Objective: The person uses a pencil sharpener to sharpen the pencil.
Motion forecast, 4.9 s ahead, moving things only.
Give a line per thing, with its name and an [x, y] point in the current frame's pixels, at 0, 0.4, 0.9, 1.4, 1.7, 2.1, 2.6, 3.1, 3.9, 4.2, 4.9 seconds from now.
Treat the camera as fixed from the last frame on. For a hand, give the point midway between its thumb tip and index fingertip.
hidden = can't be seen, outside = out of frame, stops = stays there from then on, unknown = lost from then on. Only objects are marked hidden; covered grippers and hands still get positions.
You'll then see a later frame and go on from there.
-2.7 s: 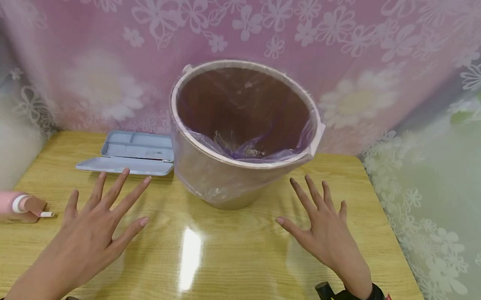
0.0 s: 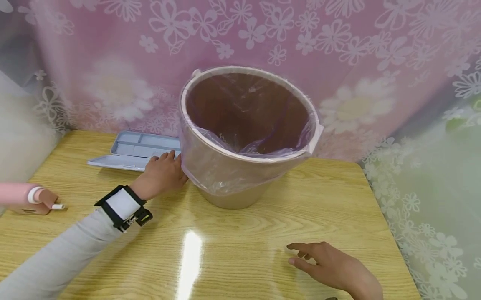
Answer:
light blue pencil case: [141, 154] [140, 163] [136, 169] [143, 166] [149, 172] [148, 189] [146, 191] [132, 211] [173, 234] [189, 233] [195, 235]
red pencil: hidden [139, 162] [138, 169] [150, 165] [156, 172] [160, 192] [160, 189] [149, 208] [175, 240] [188, 238] [195, 240]
left hand: [189, 167] [188, 173] [183, 175] [181, 189] [176, 206] [173, 228] [169, 208] [152, 230] [159, 259] [172, 255] [185, 256]
right hand: [291, 254] [292, 256] [290, 255] [288, 256] [288, 257] [287, 256] [285, 256] [287, 255] [286, 236] [278, 233] [235, 255]

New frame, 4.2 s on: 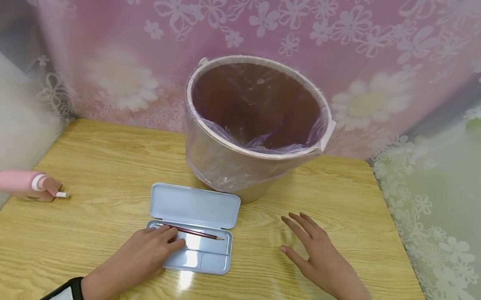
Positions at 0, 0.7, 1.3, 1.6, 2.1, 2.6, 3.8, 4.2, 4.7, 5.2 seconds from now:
pink hand-crank pencil sharpener: [26, 183] [26, 183] [26, 183] [26, 183] [30, 185] hidden [181, 235] [201, 234] [210, 234] [231, 240]
left hand: [175, 248] [188, 250] [185, 245] [104, 168] [65, 189] unknown
right hand: [283, 231] [238, 251] [235, 251] [246, 245] [255, 244] [253, 246] [198, 235] [206, 236] [215, 237] [232, 242]

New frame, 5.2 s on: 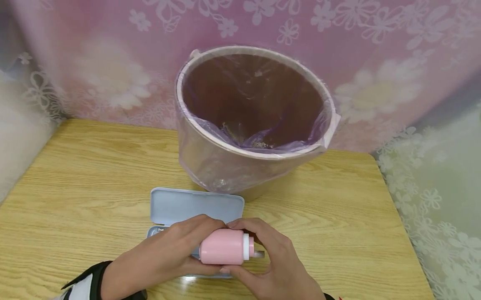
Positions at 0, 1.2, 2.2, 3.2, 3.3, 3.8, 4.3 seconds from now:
red pencil: hidden [211, 238] [228, 247] [238, 247] [242, 246] [244, 246] [246, 248]
pink hand-crank pencil sharpener: [227, 247] [271, 250] stops
left hand: [231, 253] [212, 241] [229, 246] [239, 250] [242, 250] [248, 249] [253, 249]
right hand: [229, 249] [266, 252] [264, 250] [264, 250] [264, 250] [259, 249] [257, 249]

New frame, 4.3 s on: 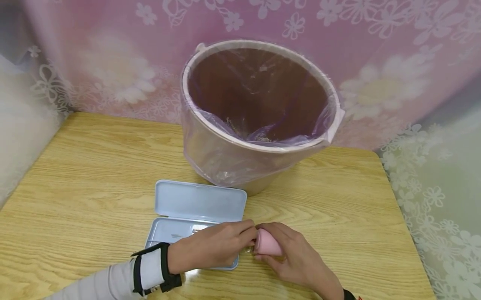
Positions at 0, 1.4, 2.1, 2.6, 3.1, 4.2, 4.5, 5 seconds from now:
red pencil: [248, 241] [241, 242] [242, 242] [219, 238] stops
left hand: [255, 242] [241, 247] [249, 244] [288, 253] [278, 250] [275, 245] [275, 244] [282, 245]
right hand: [259, 242] [254, 245] [253, 245] [264, 239] [283, 263] [289, 274] [293, 271] [298, 249]

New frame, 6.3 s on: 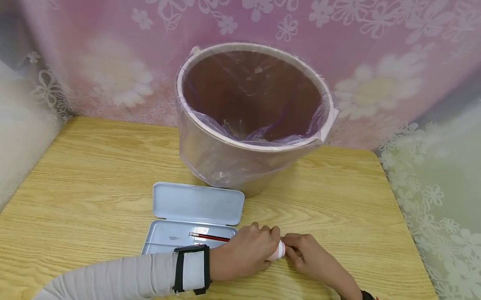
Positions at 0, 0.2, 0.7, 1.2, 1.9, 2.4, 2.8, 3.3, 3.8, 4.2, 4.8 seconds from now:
left hand: [271, 248] [272, 249] [271, 248] [271, 247] [273, 243] [271, 247] [272, 247] [271, 247] [274, 242] stops
right hand: [282, 251] [281, 263] [289, 280] [292, 261] [282, 229] [282, 247] [281, 268] [289, 273] [295, 255] [291, 230] [283, 231]

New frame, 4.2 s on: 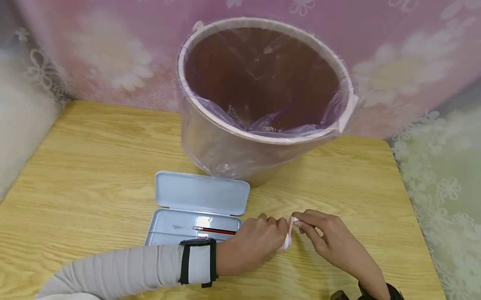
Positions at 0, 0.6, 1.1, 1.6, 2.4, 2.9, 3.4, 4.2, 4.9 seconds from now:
right hand: [297, 223] [288, 224] [287, 232] [286, 260] [298, 258] [300, 229] unknown

